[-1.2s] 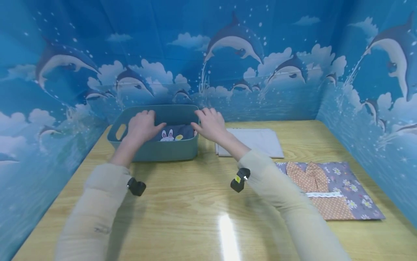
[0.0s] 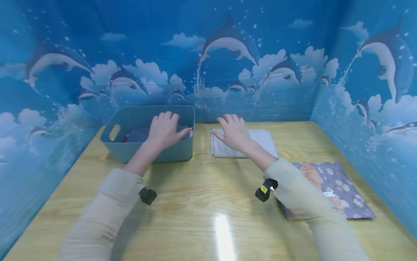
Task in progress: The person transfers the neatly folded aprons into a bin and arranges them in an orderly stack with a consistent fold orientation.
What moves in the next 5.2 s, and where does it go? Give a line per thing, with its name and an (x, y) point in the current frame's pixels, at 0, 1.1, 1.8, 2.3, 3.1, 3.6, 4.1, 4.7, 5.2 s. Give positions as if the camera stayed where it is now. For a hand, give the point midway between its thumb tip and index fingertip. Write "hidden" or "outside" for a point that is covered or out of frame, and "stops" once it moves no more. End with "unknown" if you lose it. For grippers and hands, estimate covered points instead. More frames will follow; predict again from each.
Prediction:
left hand: (183, 126) (210, 134) (224, 138) (222, 135) (217, 141) (215, 138) (212, 140) (214, 142) (214, 143)
right hand: (215, 126) (240, 130) (257, 131) (264, 132) (271, 140) (271, 142) unknown

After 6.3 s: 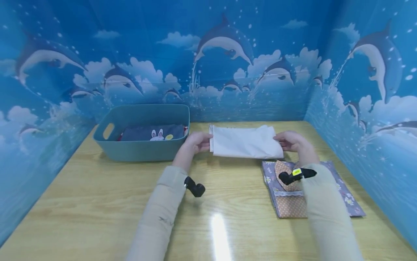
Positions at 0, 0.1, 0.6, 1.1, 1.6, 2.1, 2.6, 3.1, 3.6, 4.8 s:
folded white apron: (244, 142) (245, 142) (247, 142) (248, 142) (247, 138) (241, 131) (233, 126) (227, 124) (220, 123) (203, 124)
left hand: (213, 136) (213, 136) (215, 136) (216, 133) (215, 127) (208, 119) (198, 115) (191, 114) (184, 114) (166, 115)
right hand: (273, 139) (273, 139) (276, 139) (276, 139) (277, 134) (272, 126) (265, 121) (261, 117) (255, 116) (237, 116)

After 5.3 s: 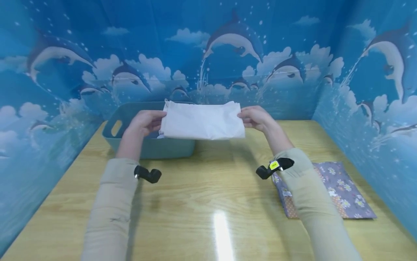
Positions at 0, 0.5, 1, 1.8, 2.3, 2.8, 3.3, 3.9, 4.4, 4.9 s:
folded white apron: (202, 121) (193, 119) (184, 118) (172, 117) (162, 117) (156, 118) (150, 120) (149, 122) (155, 132) (155, 132)
left hand: (165, 113) (156, 111) (146, 111) (134, 109) (127, 107) (121, 108) (116, 109) (113, 109) (121, 109) (140, 116)
right hand: (239, 113) (230, 110) (220, 110) (208, 108) (200, 109) (194, 108) (187, 109) (186, 111) (186, 111) (189, 112)

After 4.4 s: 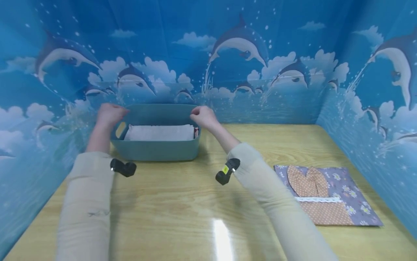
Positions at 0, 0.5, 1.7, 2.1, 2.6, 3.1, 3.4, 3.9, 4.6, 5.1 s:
left hand: (126, 110) (145, 117) (169, 120) (178, 123) (189, 131) (201, 139) (205, 140) (218, 143) (237, 155) (249, 160)
right hand: (190, 113) (194, 115) (220, 121) (232, 126) (245, 131) (256, 135) (263, 137) (272, 140) (288, 147) (302, 151)

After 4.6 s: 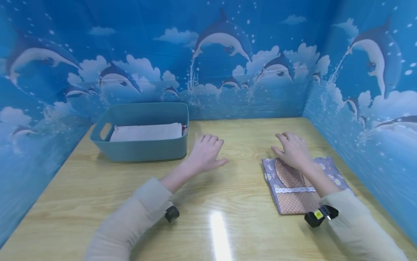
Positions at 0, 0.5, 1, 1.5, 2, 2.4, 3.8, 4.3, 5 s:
folded purple floral apron with dotted pocket: (311, 185) (311, 185) (311, 185) (311, 185) (311, 185) (312, 185) (314, 186) (312, 184) (303, 178)
left hand: (224, 151) (237, 156) (251, 158) (265, 166) (274, 171) (277, 173) (279, 175) (276, 173) (265, 168)
right hand: (275, 141) (288, 144) (302, 146) (315, 152) (327, 160) (334, 168) unknown

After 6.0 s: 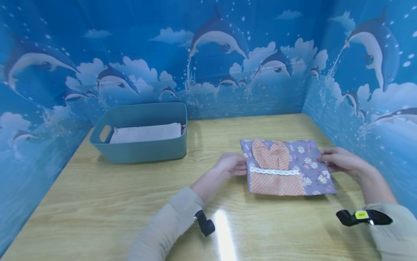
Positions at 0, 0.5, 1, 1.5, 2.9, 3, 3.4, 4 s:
folded purple floral apron with dotted pocket: (287, 167) (277, 164) (268, 160) (259, 157) (246, 153) (245, 152) (239, 148) (229, 144)
left hand: (247, 159) (237, 156) (228, 153) (221, 150) (206, 147) (205, 146) (199, 142) (190, 137)
right hand: (316, 160) (308, 157) (298, 152) (290, 151) (277, 146) (277, 145) (271, 141) (263, 137)

